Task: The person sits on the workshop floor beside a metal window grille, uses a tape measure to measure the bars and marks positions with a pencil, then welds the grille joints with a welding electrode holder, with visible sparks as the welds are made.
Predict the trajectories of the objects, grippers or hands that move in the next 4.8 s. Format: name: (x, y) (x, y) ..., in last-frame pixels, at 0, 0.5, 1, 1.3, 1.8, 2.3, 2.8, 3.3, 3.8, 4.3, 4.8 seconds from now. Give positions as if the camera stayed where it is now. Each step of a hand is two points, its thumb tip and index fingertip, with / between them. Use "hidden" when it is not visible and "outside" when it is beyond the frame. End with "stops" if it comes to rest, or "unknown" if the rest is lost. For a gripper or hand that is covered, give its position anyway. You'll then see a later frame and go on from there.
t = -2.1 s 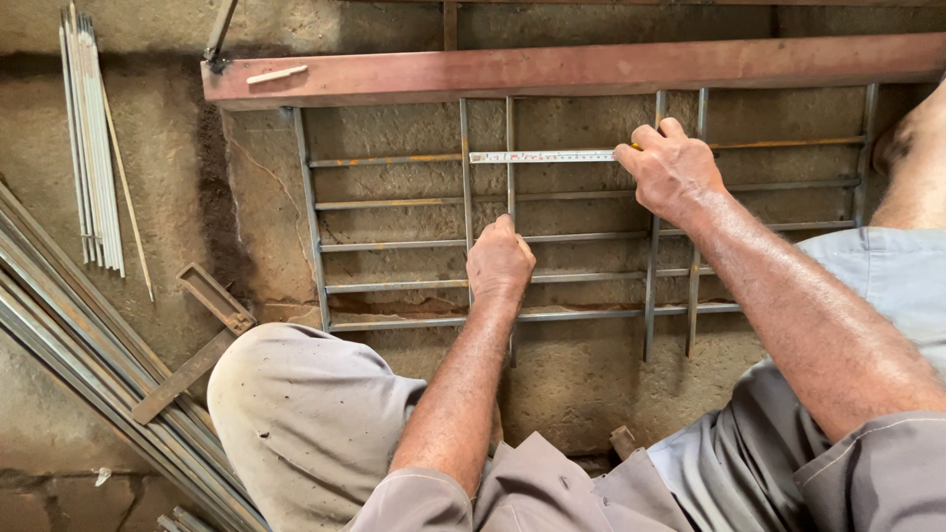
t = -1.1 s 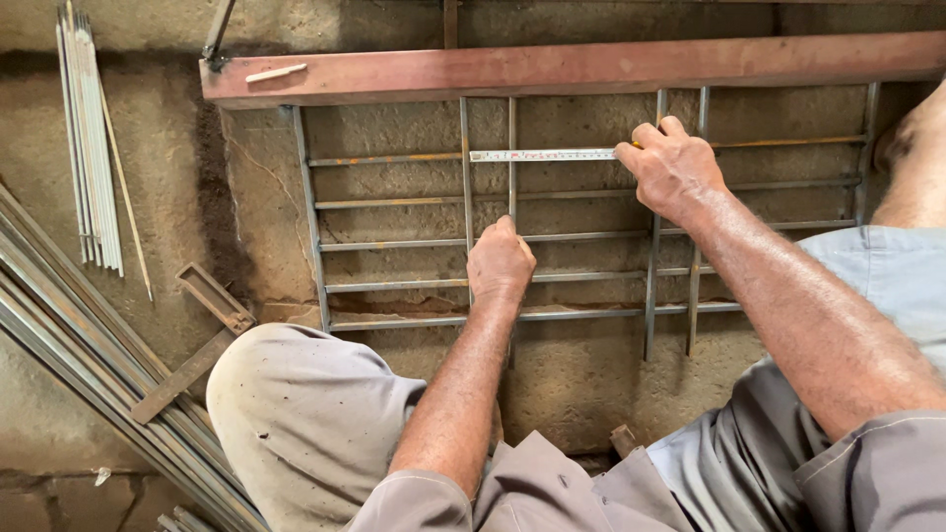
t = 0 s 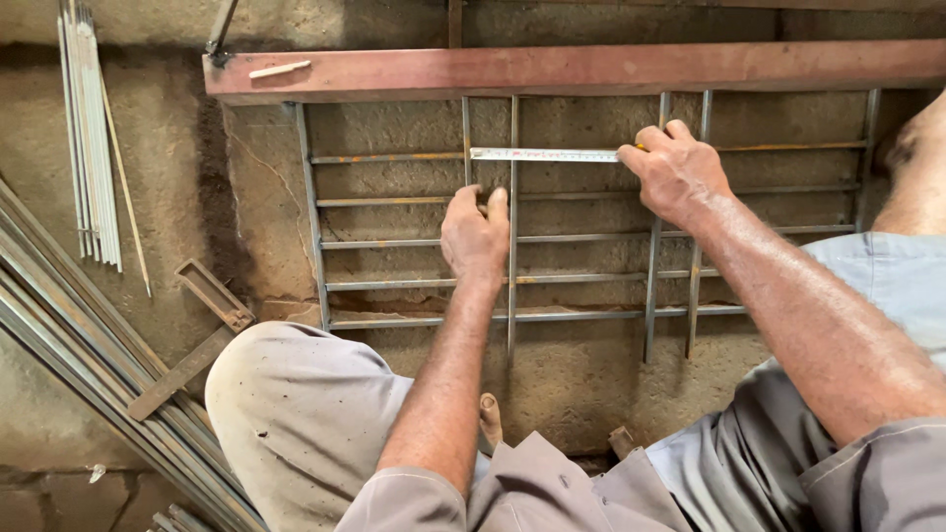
yellow tape measure: (636, 151) (669, 144) (625, 136) (625, 135) (626, 135) (626, 133) (635, 150) (596, 176) (636, 151) stops
thin metal rod: (469, 177) (469, 177) (453, 195) (462, 219) (468, 218) stops
left hand: (498, 186)/(479, 186) (396, 149)/(409, 161) (467, 194)/(446, 181) (478, 205)/(465, 187) (477, 204)/(466, 187) (473, 201)/(459, 183) (405, 165)/(426, 175) (488, 154)/(512, 168) (529, 199)/(508, 199) (518, 215)/(512, 215) (517, 216)/(514, 214)
right hand: (650, 171)/(629, 159) (693, 159)/(667, 140) (637, 158)/(621, 150) (641, 155)/(625, 148) (638, 155)/(625, 150) (641, 152)/(626, 147) (654, 169)/(630, 159) (618, 191)/(587, 176) (650, 170)/(633, 162) stops

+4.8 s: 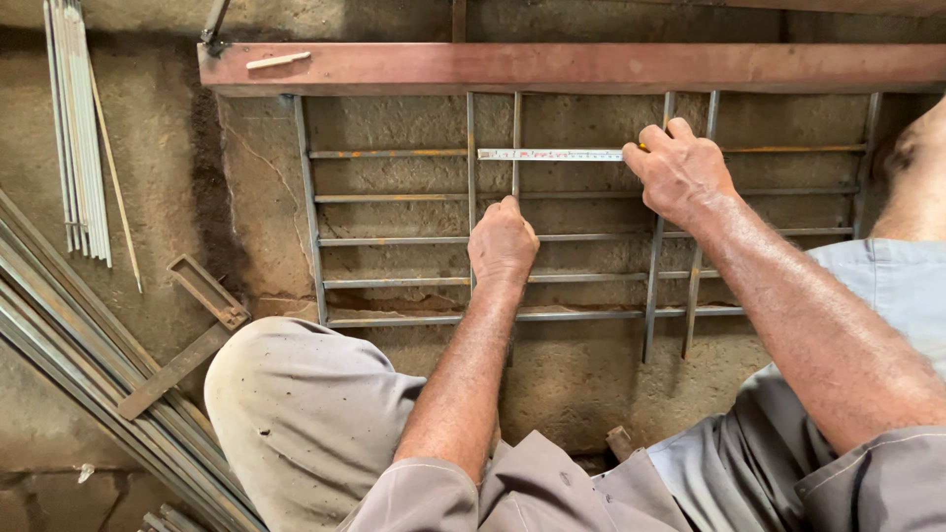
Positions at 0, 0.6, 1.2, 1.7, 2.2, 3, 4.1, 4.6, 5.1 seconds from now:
yellow tape measure: (639, 151) (637, 151) (639, 150) (642, 150) (641, 150) (636, 153) (641, 154) (609, 177) (585, 260)
left hand: (517, 217)/(514, 216) (517, 217)/(512, 216) (519, 216)/(516, 216) (521, 215)/(517, 216) (520, 215)/(517, 216) (520, 218)/(515, 216) (517, 191)/(502, 194) (491, 161)/(505, 180) (512, 175)/(526, 193)
right hand: (653, 172)/(641, 163) (652, 169)/(637, 162) (653, 170)/(640, 161) (657, 170)/(642, 162) (655, 171)/(642, 164) (652, 173)/(638, 166) (654, 174)/(637, 163) (631, 198)/(607, 181) (587, 271)/(584, 250)

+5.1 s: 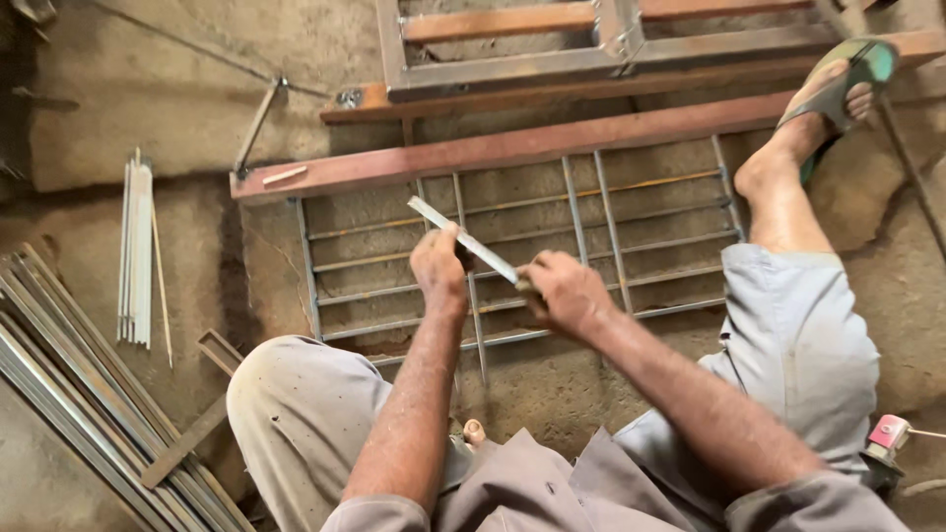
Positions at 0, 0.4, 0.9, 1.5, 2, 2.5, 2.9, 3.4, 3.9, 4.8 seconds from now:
yellow tape measure: (528, 285) (539, 325) (563, 327) (468, 357) (468, 328) (535, 319) (535, 305) (569, 220) (535, 191) (536, 198)
thin metal rod: (427, 216) (427, 216) (427, 216) (427, 216) (427, 216) (427, 216) (427, 216) (427, 216) (453, 271) (456, 284)
left hand: (460, 232)/(473, 244) (542, 239)/(549, 257) (579, 230)/(579, 252) (447, 244)/(460, 263) (425, 248)/(436, 260) (436, 255)/(451, 265) (378, 266)/(389, 270) (440, 264)/(425, 273) (470, 284)/(458, 272) (466, 293)/(456, 279)
right hand: (530, 292)/(523, 275) (566, 355)/(584, 293) (712, 236)/(766, 186) (523, 427)/(531, 395) (499, 326)/(472, 296) (524, 327)/(525, 307) (539, 319)/(532, 299) (568, 226)/(559, 219) (537, 196)/(529, 192) (539, 204)/(532, 200)

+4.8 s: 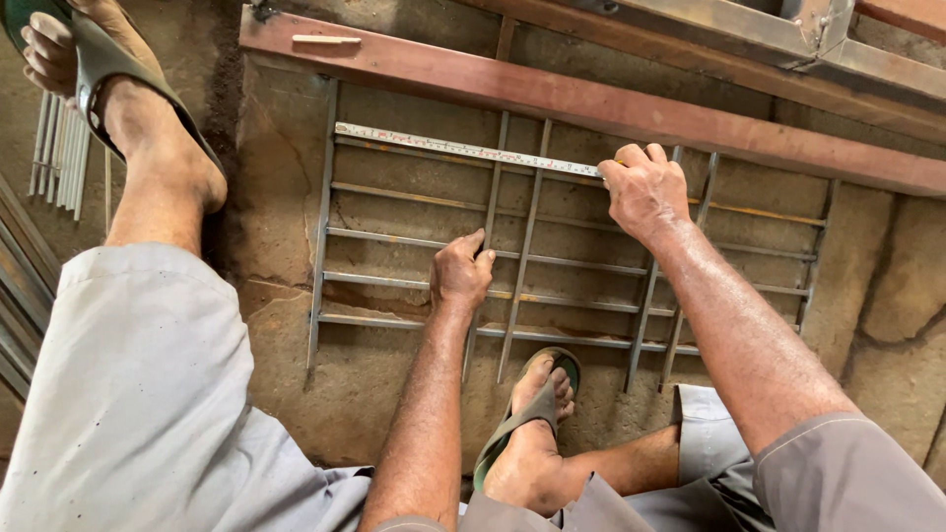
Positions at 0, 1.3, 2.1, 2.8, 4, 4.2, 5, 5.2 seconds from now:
yellow tape measure: (612, 174) (601, 246) (616, 195) stops
left hand: (490, 253)/(481, 231) (504, 200)/(517, 214) (523, 250)/(520, 253) (527, 252)/(523, 252) stops
right hand: (612, 183)/(606, 176) (608, 262)/(594, 242) (619, 206)/(610, 197) stops

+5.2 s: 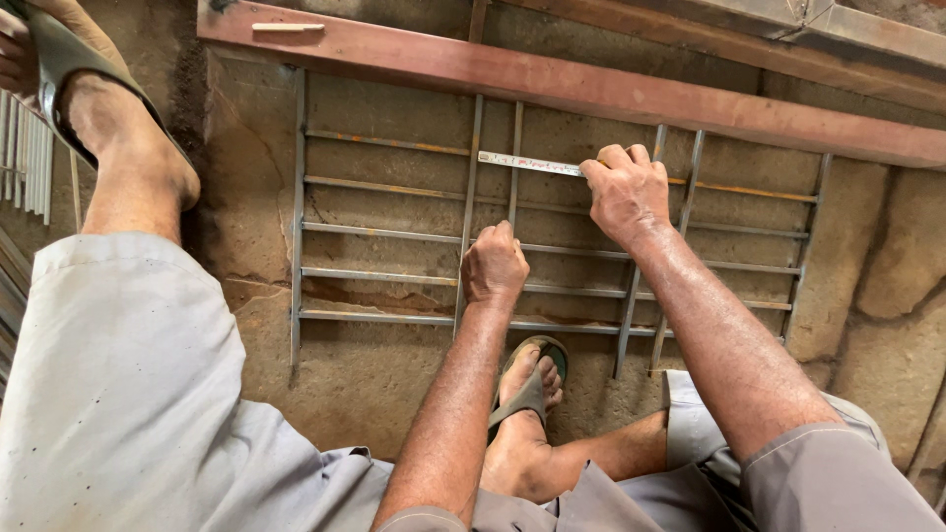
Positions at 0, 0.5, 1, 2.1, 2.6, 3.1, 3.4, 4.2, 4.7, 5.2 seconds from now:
yellow tape measure: (594, 171) (593, 170) (594, 171) (537, 285) (471, 210) (514, 194) (537, 187) (555, 194) stops
thin metal rod: (511, 228) (510, 227) (511, 227) (534, 196) stops
thin metal rod: (686, 219) (686, 219) (686, 219) (686, 219) (686, 219) (654, 262) (658, 262) (662, 257) stops
left hand: (517, 240)/(509, 239) (515, 239)/(508, 237) (512, 237)/(506, 236) (549, 245)/(547, 255) (508, 192)/(497, 194) (546, 177)/(531, 172) (557, 173)/(544, 168) (580, 176)/(565, 173) stops
right hand: (596, 184)/(588, 176) (595, 183)/(587, 174) (596, 182)/(588, 172) (581, 217)/(568, 223) (676, 211)/(684, 206) (635, 250)/(649, 246) (631, 251)/(636, 250) (623, 258)/(638, 253) (629, 256)/(638, 252) (635, 257)/(642, 251)

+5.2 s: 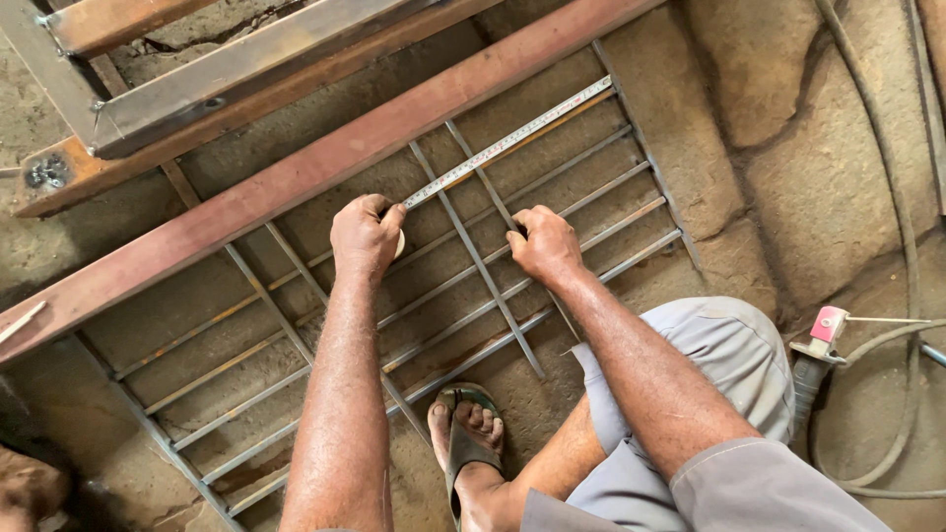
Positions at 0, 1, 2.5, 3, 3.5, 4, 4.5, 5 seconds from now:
yellow tape measure: (395, 236) (398, 237) (401, 236) (403, 236) (404, 235) (471, 303) (497, 287) (519, 255)
left hand: (402, 206)/(392, 211) (404, 205)/(396, 209) (406, 208)/(398, 212) (407, 205)/(398, 208) (406, 210)/(399, 213) (466, 257)/(474, 262) (474, 264)/(483, 264) (476, 258)/(483, 264)
right hand: (509, 234)/(515, 222) (518, 229)/(524, 218) (524, 226)/(529, 215) (524, 226)/(530, 215) (521, 224)/(529, 212) (474, 319)/(465, 273) (501, 289)/(504, 275) (537, 264)/(517, 248)

